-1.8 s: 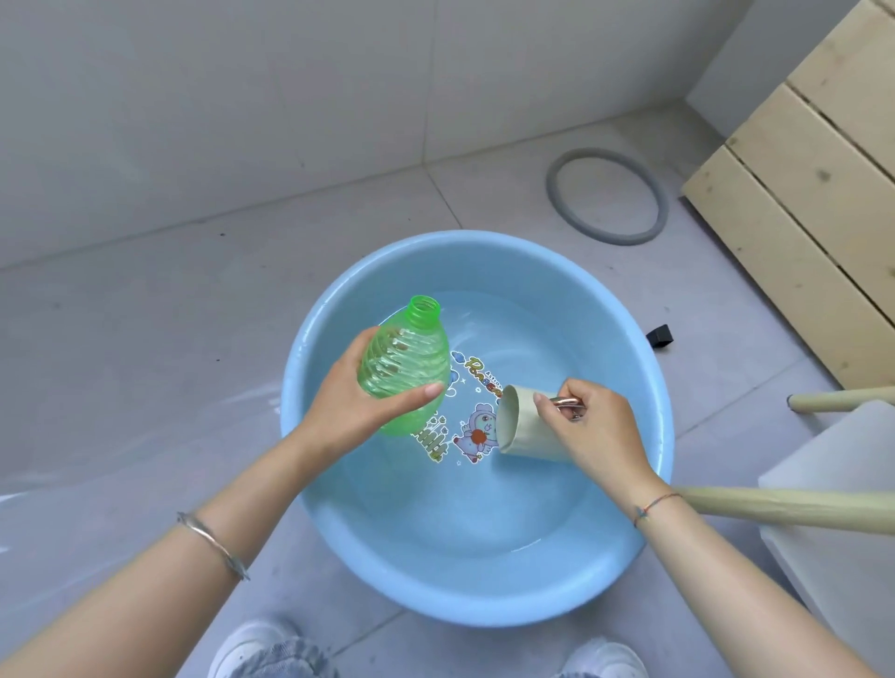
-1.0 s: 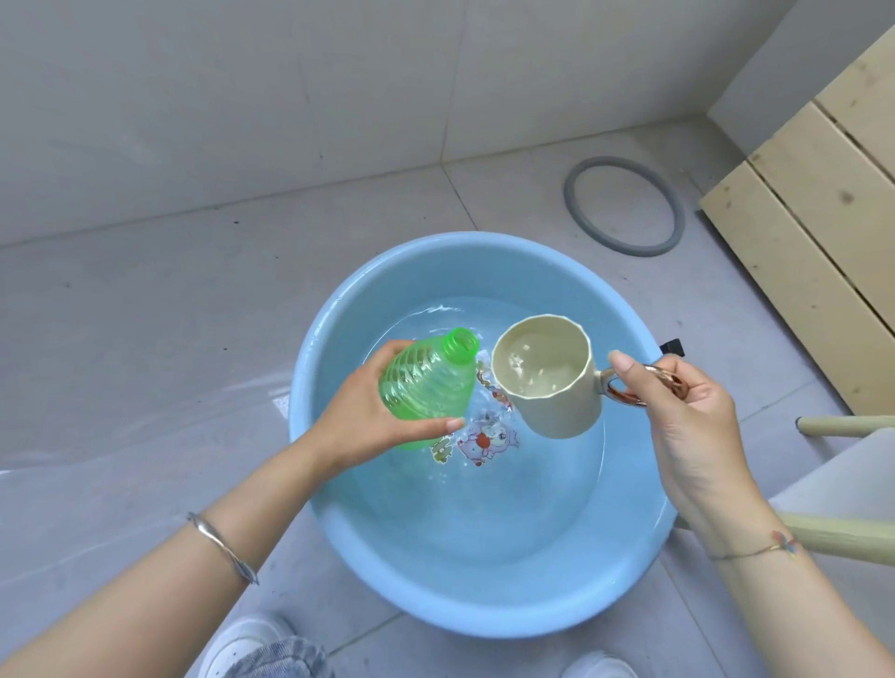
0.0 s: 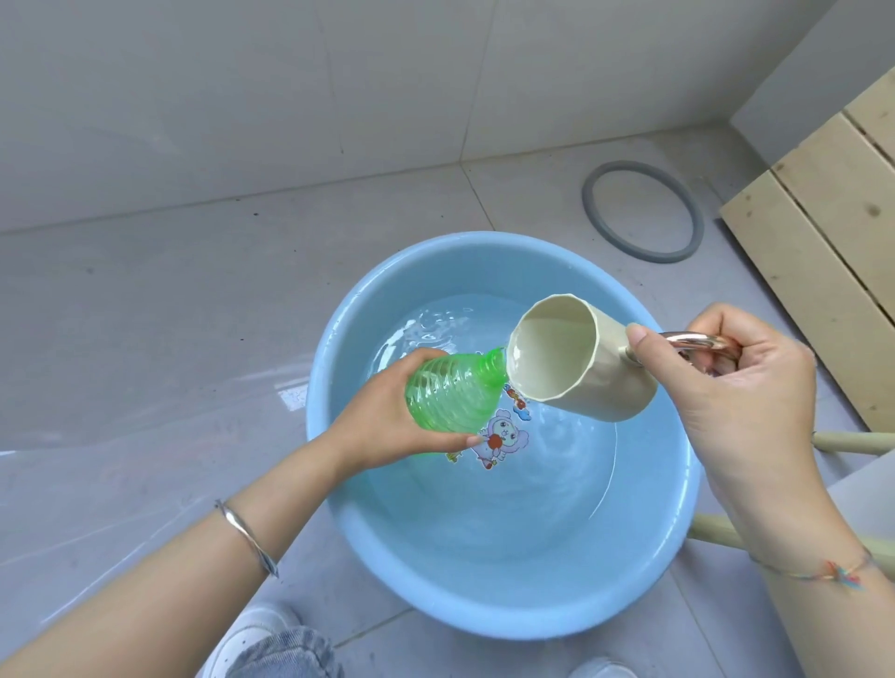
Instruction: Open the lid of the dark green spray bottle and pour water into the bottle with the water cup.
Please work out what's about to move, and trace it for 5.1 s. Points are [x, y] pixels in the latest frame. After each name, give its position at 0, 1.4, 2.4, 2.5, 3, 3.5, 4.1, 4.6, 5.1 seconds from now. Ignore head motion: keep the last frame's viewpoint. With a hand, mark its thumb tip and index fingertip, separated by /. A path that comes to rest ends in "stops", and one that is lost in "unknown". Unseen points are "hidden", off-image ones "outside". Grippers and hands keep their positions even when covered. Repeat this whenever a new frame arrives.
cream cup with metal ring handle: [580, 358] [579, 341] [566, 325] [568, 327] [567, 416] [556, 437] [560, 400] [575, 365] [575, 357]
right hand: [631, 327]/[701, 372] [603, 323]/[670, 362] [574, 332]/[626, 366] [584, 328]/[638, 365] [587, 391]/[632, 420] [560, 427]/[599, 441] [624, 384]/[666, 415] [638, 345]/[689, 401] [631, 339]/[687, 382]

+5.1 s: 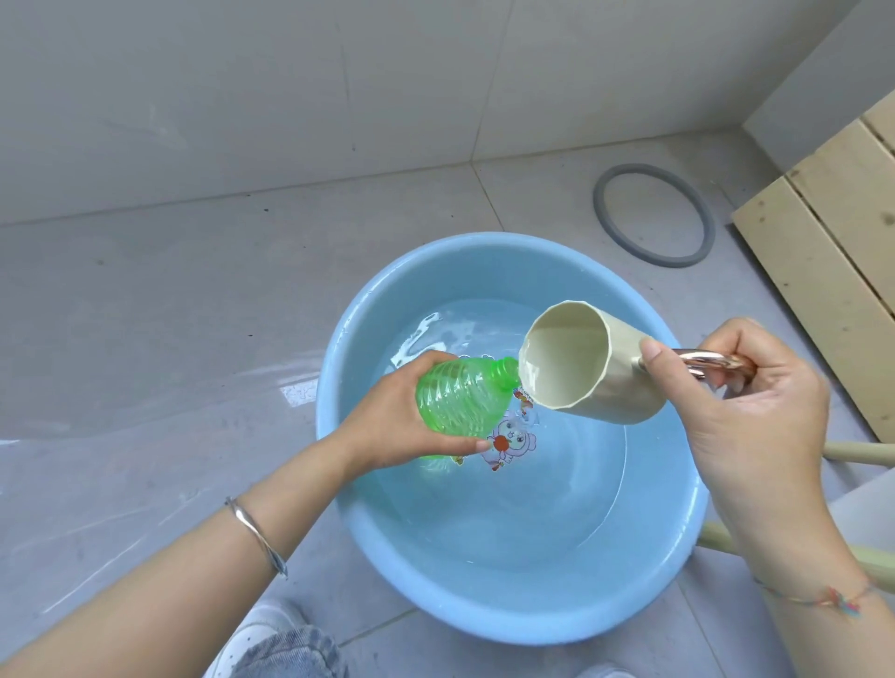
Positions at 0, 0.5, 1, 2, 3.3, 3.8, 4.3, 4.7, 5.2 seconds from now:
cream cup with metal ring handle: [592, 362] [595, 355] [600, 346] [584, 333] [565, 451] [579, 410] [585, 362] [589, 353] [602, 344]
right hand: [650, 345]/[706, 391] [640, 343]/[699, 383] [641, 334]/[697, 378] [585, 344]/[634, 384] [567, 438]/[603, 452] [623, 391]/[658, 430] [656, 338]/[697, 388] [646, 334]/[701, 381] [645, 330]/[699, 377]

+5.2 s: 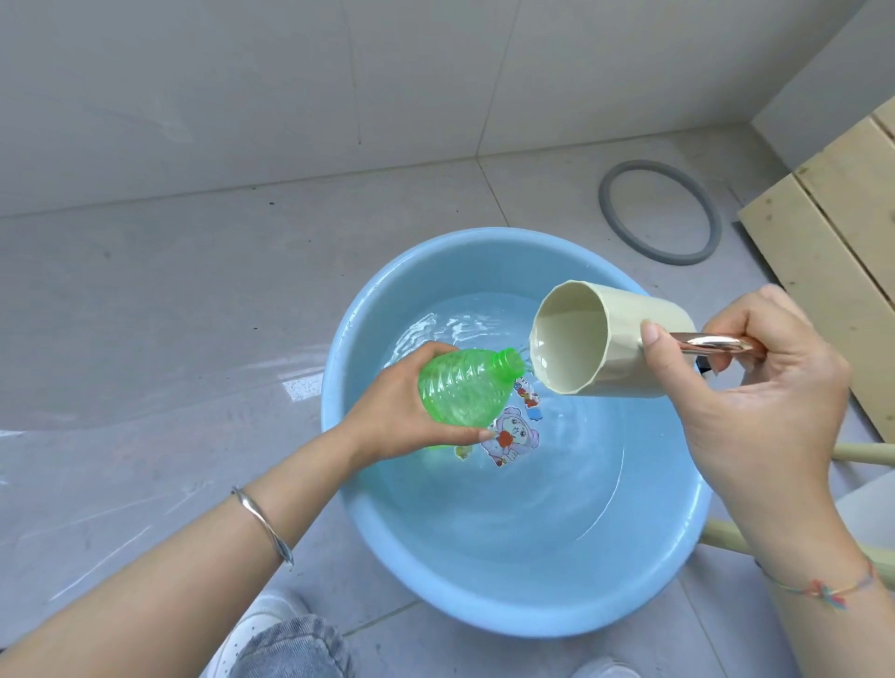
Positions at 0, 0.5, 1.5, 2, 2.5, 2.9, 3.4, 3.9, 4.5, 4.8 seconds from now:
cream cup with metal ring handle: [608, 340] [602, 336] [582, 325] [589, 407] [571, 437] [570, 431] [607, 361] [586, 351] [591, 346] [592, 340]
right hand: [652, 326]/[706, 373] [635, 325]/[687, 369] [590, 337]/[635, 377] [609, 378]/[655, 410] [574, 422]/[610, 436] [593, 407]/[632, 438] [687, 337]/[736, 382] [651, 329]/[702, 376] [632, 329]/[686, 373] [629, 326]/[682, 371]

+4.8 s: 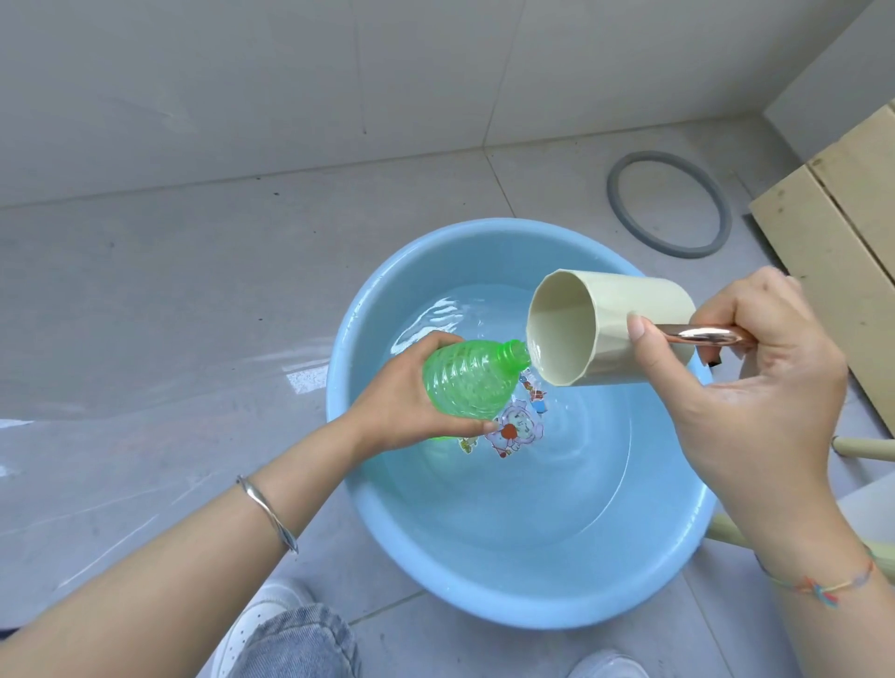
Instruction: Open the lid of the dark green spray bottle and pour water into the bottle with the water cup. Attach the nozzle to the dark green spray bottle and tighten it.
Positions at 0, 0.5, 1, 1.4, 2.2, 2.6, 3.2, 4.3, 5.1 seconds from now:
green ribbed spray bottle: [473, 379] [472, 379] [471, 379] [461, 360] hidden hidden hidden hidden hidden
cream cup with metal ring handle: [607, 328] [609, 322] [604, 321] [648, 304] hidden hidden hidden hidden hidden
left hand: [494, 425]/[470, 351] [494, 424]/[469, 350] [495, 425]/[470, 352] [502, 409]/[464, 330] unknown
right hand: [640, 317]/[694, 363] [633, 313]/[685, 358] [618, 317]/[668, 358] [766, 306]/[809, 373] unknown

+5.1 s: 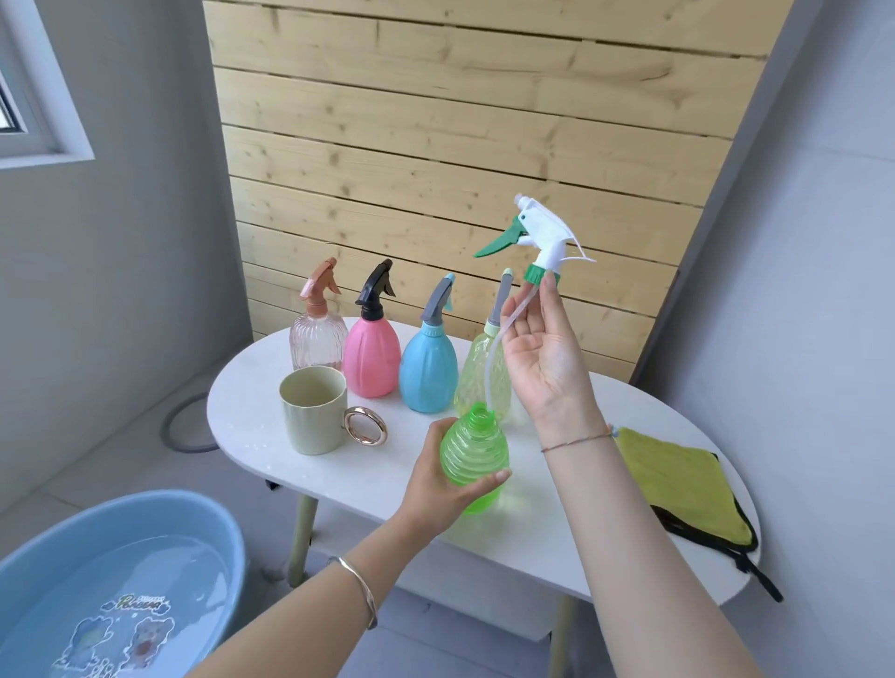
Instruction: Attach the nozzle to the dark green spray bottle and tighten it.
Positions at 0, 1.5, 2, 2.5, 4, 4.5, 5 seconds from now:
white and green spray nozzle: [541, 236] [489, 374] stops
left hand: [502, 476]/[468, 430] [495, 500]/[468, 422] [490, 495]/[469, 421] [493, 491]/[469, 421] [513, 369]/[499, 363] [511, 368]/[491, 363] [509, 368]/[490, 364]
right hand: [538, 277]/[537, 271] [484, 420]/[484, 388] [479, 420]/[482, 392] [462, 419]/[472, 399] [475, 424]/[467, 401] [470, 417]/[472, 400] [456, 411]/[481, 403]

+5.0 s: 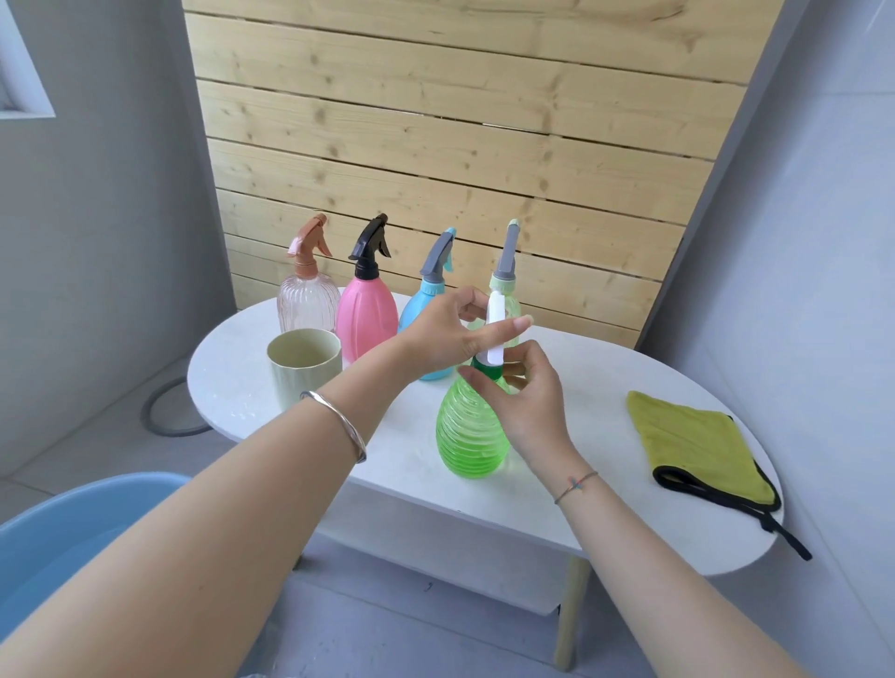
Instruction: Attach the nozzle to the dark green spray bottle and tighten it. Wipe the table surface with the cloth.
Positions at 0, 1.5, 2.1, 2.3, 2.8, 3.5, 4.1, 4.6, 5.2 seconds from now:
green ribbed spray bottle: [473, 426] [473, 426] [473, 426] [473, 426] [477, 425] [550, 368] stops
white and green spray nozzle: [494, 331] [489, 331] [487, 333] [487, 334] [494, 334] [574, 292] stops
yellow-green cloth with black trim: [699, 450] [699, 450] [699, 450] [699, 450] [699, 450] [699, 450] [699, 450] [693, 453] [631, 495]
left hand: [520, 318]/[497, 319] [515, 325]/[494, 318] [501, 305]/[497, 302] [488, 410]/[464, 356] [486, 461]/[474, 387] [513, 370]/[467, 310] [530, 376]/[483, 318] [626, 470]/[611, 422] [561, 485]/[560, 443]
right hand: [462, 368]/[488, 359] [470, 370]/[473, 353] [470, 377]/[473, 352] [473, 383]/[467, 348] [477, 378]/[482, 348] [555, 329]/[558, 309] [599, 358]/[597, 341] [664, 461]/[667, 427] [576, 492]/[590, 450]

